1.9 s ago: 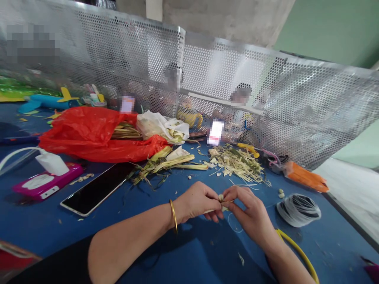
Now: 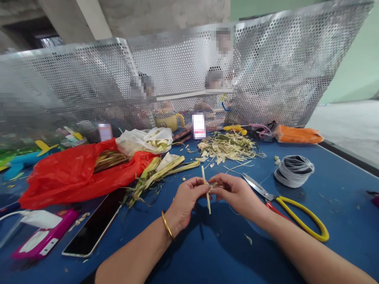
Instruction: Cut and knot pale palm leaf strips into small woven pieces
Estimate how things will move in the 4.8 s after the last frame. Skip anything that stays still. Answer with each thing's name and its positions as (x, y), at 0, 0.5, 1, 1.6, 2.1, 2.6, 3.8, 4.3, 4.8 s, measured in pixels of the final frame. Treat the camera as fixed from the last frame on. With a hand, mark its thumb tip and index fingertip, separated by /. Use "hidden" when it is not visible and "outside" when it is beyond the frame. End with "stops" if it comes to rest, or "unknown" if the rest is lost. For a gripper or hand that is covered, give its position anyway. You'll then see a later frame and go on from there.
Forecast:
left hand: (212, 185)/(210, 188) (216, 192)/(213, 191) (214, 188)/(213, 191) (217, 190)/(214, 192) (214, 186)/(210, 194) (220, 191)/(215, 193) (217, 190)/(216, 195) (213, 185)/(210, 192) (214, 187)/(212, 195)
right hand: (211, 189)/(207, 186) (218, 188)/(215, 194) (217, 191)/(211, 191) (219, 186)/(218, 194) (216, 191)/(210, 191) (219, 186)/(219, 194) (217, 186)/(217, 191) (242, 172)/(239, 173) (231, 194)/(230, 197)

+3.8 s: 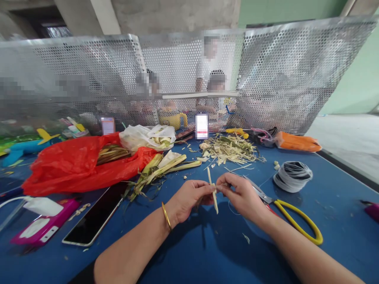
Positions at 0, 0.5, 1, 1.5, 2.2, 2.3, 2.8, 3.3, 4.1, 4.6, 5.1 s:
small woven palm leaf piece: (213, 189) (207, 185) (211, 187) (210, 187) (213, 191) (213, 190) (214, 194) (222, 204) (215, 195) (218, 191) (218, 198)
thin pale tying string: (234, 209) (234, 209) (236, 208) (227, 198) (228, 192) (227, 194) (222, 194) (225, 197) hidden hidden hidden
left hand: (220, 188)/(218, 193) (215, 184)/(212, 190) (216, 186)/(214, 193) (214, 186)/(217, 190) (219, 189)/(218, 195) (219, 189)/(216, 194) (221, 193)/(217, 198) (230, 204)/(227, 210) (216, 193)/(217, 200) (220, 190)/(221, 193) (219, 201)/(218, 209)
right hand: (219, 185)/(219, 190) (244, 173)/(241, 174) (231, 194)/(230, 197) (226, 190)/(228, 197) (239, 172)/(242, 179) (232, 179)/(234, 183) (228, 189)/(228, 196) (225, 187)/(229, 193) (222, 196)/(218, 202) (217, 194)/(220, 200) (225, 191)/(227, 201)

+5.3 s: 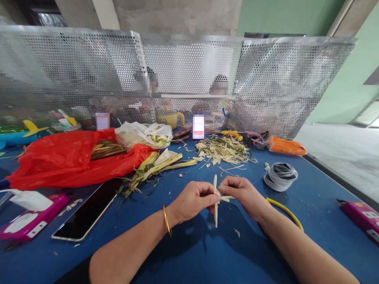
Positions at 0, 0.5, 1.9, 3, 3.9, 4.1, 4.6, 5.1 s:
small woven palm leaf piece: (216, 198) (208, 186) (213, 191) (210, 187) (211, 189) (209, 187) (214, 193) (209, 188)
left hand: (221, 198)/(219, 203) (207, 186)/(208, 192) (220, 190)/(218, 194) (215, 185)/(212, 186) (217, 186)/(213, 188) (211, 186)/(209, 188) (220, 192)/(217, 194) (212, 186)/(210, 189)
right hand: (218, 187)/(223, 194) (213, 191)/(217, 200) (216, 188)/(220, 195) (214, 189)/(215, 194) (214, 192)/(215, 195) (211, 192)/(217, 200) (217, 191)/(220, 195) (212, 190)/(218, 199)

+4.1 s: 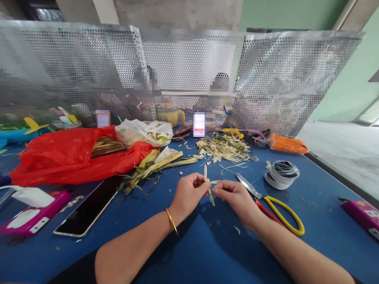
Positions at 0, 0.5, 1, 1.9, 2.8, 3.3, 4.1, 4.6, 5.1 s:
small woven palm leaf piece: (209, 185) (214, 191) (209, 186) (213, 188) (211, 188) (213, 190) (200, 180) (199, 179) (194, 171)
red and yellow handled scissors: (271, 206) (271, 206) (271, 206) (271, 206) (271, 206) (271, 206) (264, 204) (266, 200) (234, 186)
left hand: (211, 183)/(210, 186) (220, 190)/(217, 191) (213, 183)/(210, 186) (217, 187)/(216, 190) (215, 187)/(213, 190) (220, 189)/(217, 190) (202, 177)/(204, 179) (202, 175)/(203, 177) (196, 167)/(196, 171)
right hand: (212, 190)/(217, 198) (217, 188)/(220, 193) (212, 188)/(219, 197) (216, 190)/(219, 194) (214, 184)/(216, 190) (215, 185)/(220, 195) (274, 214)/(263, 195) (257, 201)/(257, 184) (224, 189)/(224, 176)

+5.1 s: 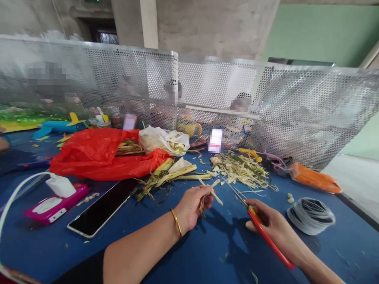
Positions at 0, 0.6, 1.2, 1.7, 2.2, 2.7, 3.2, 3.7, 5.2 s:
small woven palm leaf piece: (210, 191) (211, 191) (212, 195) (212, 195) (213, 196) (217, 200) (219, 205) (216, 193) (211, 188)
red and yellow handled scissors: (256, 219) (252, 226) (250, 226) (247, 226) (248, 226) (254, 226) (254, 228) (260, 216) (253, 223)
left hand: (212, 186)/(212, 191) (214, 187)/(213, 191) (216, 191)/(216, 193) (216, 191)/(216, 194) (219, 191)/(218, 195) (219, 196)/(224, 200) (222, 201)/(227, 206) (219, 192)/(220, 187) (214, 188)/(212, 185)
right hand: (242, 219)/(241, 202) (239, 229)/(236, 215) (238, 230)/(235, 223) (235, 233)/(231, 227) (236, 227)/(233, 219) (243, 234)/(236, 213) (243, 234)/(237, 223) (248, 220)/(242, 201) (244, 228)/(239, 205)

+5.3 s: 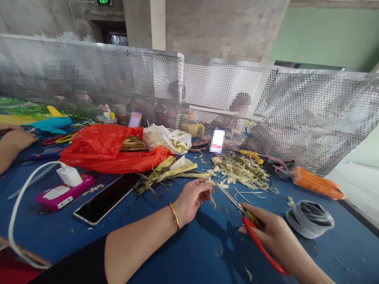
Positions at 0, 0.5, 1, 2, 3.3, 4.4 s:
small woven palm leaf piece: (210, 186) (211, 189) (217, 194) hidden hidden hidden
red and yellow handled scissors: (251, 223) (250, 220) (239, 228) stops
wide pale palm leaf strip: (181, 163) (181, 163) (181, 163) (181, 163) (200, 149) (244, 180)
left hand: (213, 185)/(211, 182) (208, 182)/(212, 183) (220, 190)/(219, 190) (210, 191)/(214, 192) (201, 145)/(203, 148) (183, 162)/(183, 168)
right hand: (240, 226)/(237, 206) (246, 221)/(245, 206) (244, 209)/(240, 207) (229, 208)/(233, 214) (233, 217)/(235, 222) (258, 188)/(258, 195)

